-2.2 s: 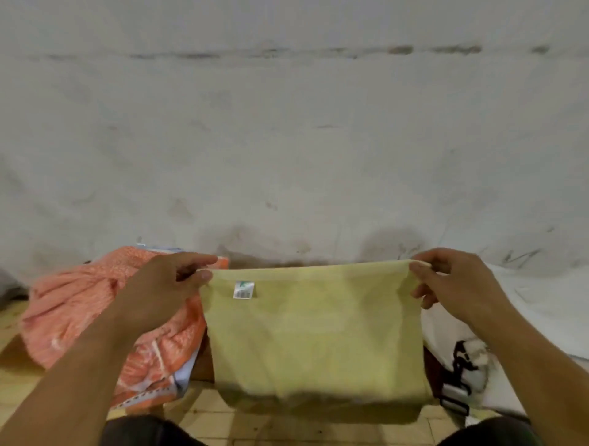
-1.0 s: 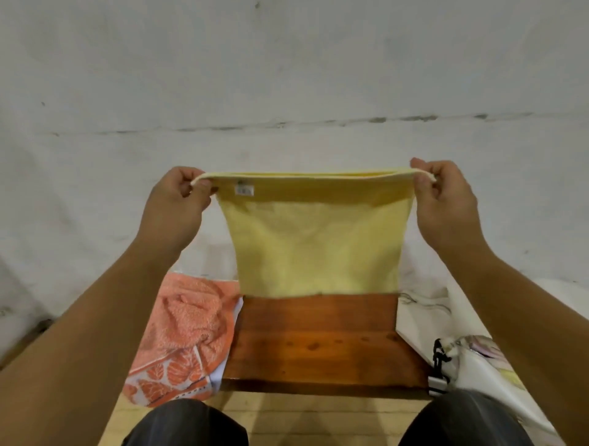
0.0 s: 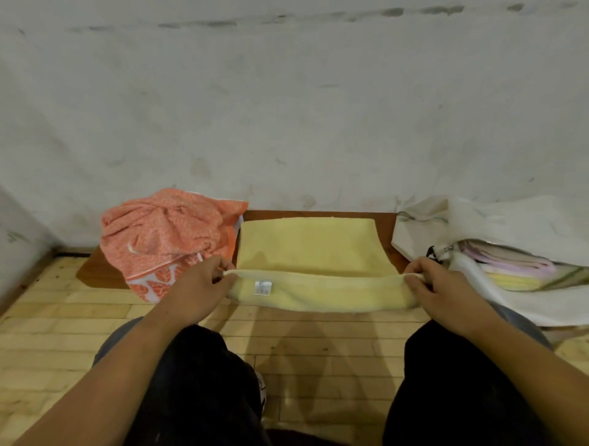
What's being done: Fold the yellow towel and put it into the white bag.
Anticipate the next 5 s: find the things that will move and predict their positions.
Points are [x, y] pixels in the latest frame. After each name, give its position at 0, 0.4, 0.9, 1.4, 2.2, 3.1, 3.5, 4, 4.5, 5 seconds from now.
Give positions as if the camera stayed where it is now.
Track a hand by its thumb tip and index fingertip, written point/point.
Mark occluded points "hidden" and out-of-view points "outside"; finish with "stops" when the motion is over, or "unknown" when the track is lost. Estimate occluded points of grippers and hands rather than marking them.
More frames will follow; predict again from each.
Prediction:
yellow towel: [318, 264] [314, 256] [316, 242] [316, 249] [322, 250] [316, 246] [312, 244] [312, 244] [311, 248] [307, 248]
left hand: [236, 274]/[236, 276] [242, 237]/[242, 241] [255, 211]/[255, 213] [255, 223]/[257, 225] [317, 225]/[317, 221] [304, 214]/[302, 217] [284, 214]/[284, 209] [331, 271]/[322, 243] [349, 302]/[344, 265] [295, 257]/[290, 246]
right hand: [407, 276]/[406, 282] [389, 239]/[388, 243] [376, 213]/[373, 215] [372, 223]/[370, 225] [348, 232]/[349, 221] [337, 237]/[344, 215] [336, 237]/[345, 213] [360, 260]/[378, 244] [375, 267]/[387, 271] [366, 250]/[372, 269]

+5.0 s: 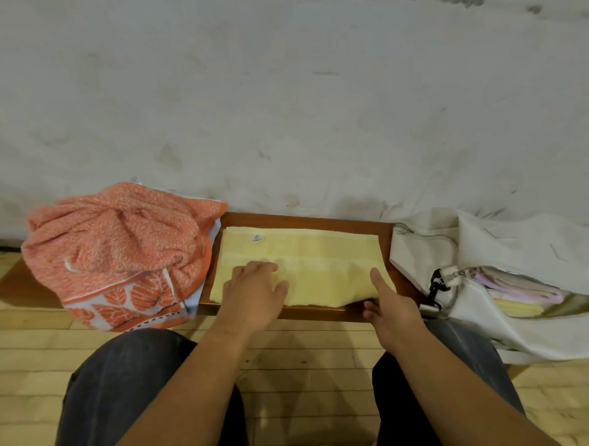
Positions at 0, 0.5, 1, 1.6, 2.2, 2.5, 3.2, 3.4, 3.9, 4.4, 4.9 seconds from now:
yellow towel: [300, 267] [312, 261] [309, 257] [307, 270] [311, 274] [335, 274] outside outside outside outside [540, 277]
white zippered bag: [502, 280] [502, 280] [502, 280] [502, 280] [502, 280] [502, 280] [502, 280] [502, 280] [535, 266] [554, 256] [570, 266]
left hand: [286, 278]/[279, 262] [297, 291]/[293, 270] [281, 261]/[285, 259] [280, 267]/[275, 248] [273, 270]/[263, 252] [292, 266]/[282, 247] [467, 262]/[446, 249] [542, 267]/[546, 262] [542, 265]/[561, 230] [509, 227]/[559, 197] [521, 228]/[575, 191]
right hand: [369, 271]/[372, 290] [384, 240]/[393, 241] [310, 272]/[306, 242] [327, 262]/[345, 251] [324, 265]/[332, 267] [348, 260]/[347, 253] outside/[566, 294] outside outside [579, 251]/[547, 235] [519, 216]/[507, 212]

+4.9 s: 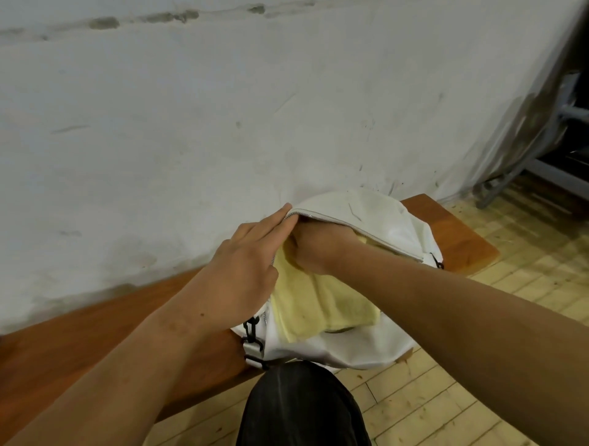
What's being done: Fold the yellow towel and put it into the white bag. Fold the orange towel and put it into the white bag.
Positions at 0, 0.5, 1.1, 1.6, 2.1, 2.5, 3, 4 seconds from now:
yellow towel: [318, 296] [332, 282] [348, 265] [348, 266] [296, 296] [295, 297] [306, 294] [306, 294]
white zippered bag: [350, 267] [349, 272] [352, 279] [350, 279] [350, 279] [344, 275] [336, 267] [336, 267]
left hand: [266, 262]/[296, 206] [272, 260]/[305, 212] [277, 264]/[299, 217] [279, 271]/[304, 227] [269, 271]/[296, 229] [275, 292]/[301, 255] [191, 374]/[221, 346] outside

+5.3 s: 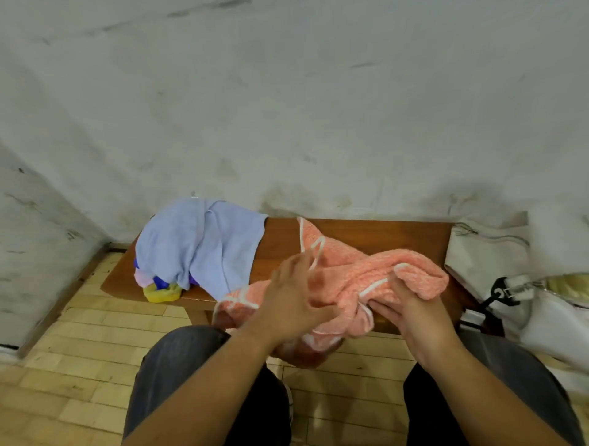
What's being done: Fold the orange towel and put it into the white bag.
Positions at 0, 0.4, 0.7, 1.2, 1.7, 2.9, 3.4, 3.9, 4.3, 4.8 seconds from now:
orange leaf-patterned towel: [341, 290] [373, 288] [361, 235] [345, 277] [342, 260] [332, 107] [330, 175] [332, 130] [320, 269] [328, 333]
left hand: [343, 310]/[314, 249] [325, 307]/[320, 304] [330, 248]/[327, 244] [346, 296]/[335, 273] [298, 247]/[308, 250] [259, 91]/[266, 79] [265, 168]/[272, 180] [254, 138]/[248, 106] [266, 253]/[274, 257] [254, 343]/[274, 357]
right hand: [390, 270]/[389, 261] [411, 260]/[401, 256] [410, 187]/[413, 174] [376, 295]/[380, 289] [398, 281]/[391, 253] [410, 66]/[400, 60] [423, 121]/[407, 125] [430, 104]/[417, 104] [419, 241]/[410, 245] [414, 373]/[405, 366]

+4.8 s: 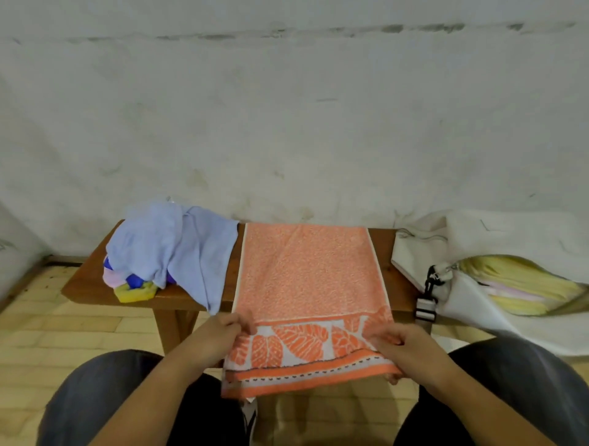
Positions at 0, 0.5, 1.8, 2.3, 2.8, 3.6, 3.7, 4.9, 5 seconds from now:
orange leaf-patterned towel: [308, 299] [309, 285] [316, 308] [315, 285] [317, 278] [316, 271] [316, 274] [319, 278] [319, 279]
left hand: [235, 329]/[254, 340] [227, 331]/[235, 303] [255, 325]/[261, 337] [255, 259]/[260, 268] [263, 281]/[266, 284] [259, 242]/[259, 248] [259, 238]/[258, 248] [261, 231]/[256, 240] [261, 228]/[256, 238]
right hand: [371, 340]/[364, 336] [391, 348]/[385, 320] [381, 329]/[378, 349] [373, 253]/[372, 278] [372, 287]/[371, 297] [372, 241]/[368, 248] [372, 234]/[369, 246] [376, 237]/[380, 247] [377, 237]/[381, 246]

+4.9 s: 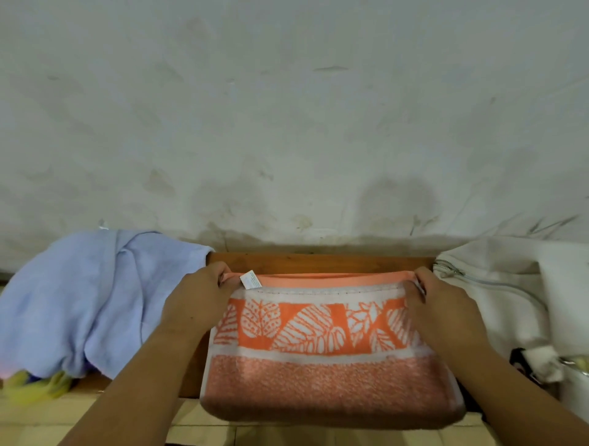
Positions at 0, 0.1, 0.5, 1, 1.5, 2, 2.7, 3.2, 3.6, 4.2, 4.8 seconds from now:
orange leaf-patterned towel: [327, 348] [326, 349] [326, 348] [329, 347] [327, 345] [322, 343] [317, 266] [312, 355] [313, 383] [323, 430] [319, 351]
left hand: [237, 270]/[231, 285] [238, 266]/[231, 281] [243, 271]/[233, 277] [241, 274]/[237, 273] [235, 279]/[234, 277] [228, 260]/[229, 262] [141, 130]/[139, 115] [141, 391]/[144, 400] outside [179, 440]/[181, 443] [214, 288]/[216, 293]
right hand: [410, 279]/[417, 296] [410, 278]/[418, 293] [403, 277]/[411, 277] [412, 275]/[409, 264] [405, 268]/[404, 273] [411, 266]/[409, 263] [523, 122]/[518, 112] [509, 380]/[502, 381] outside outside [420, 291]/[414, 291]

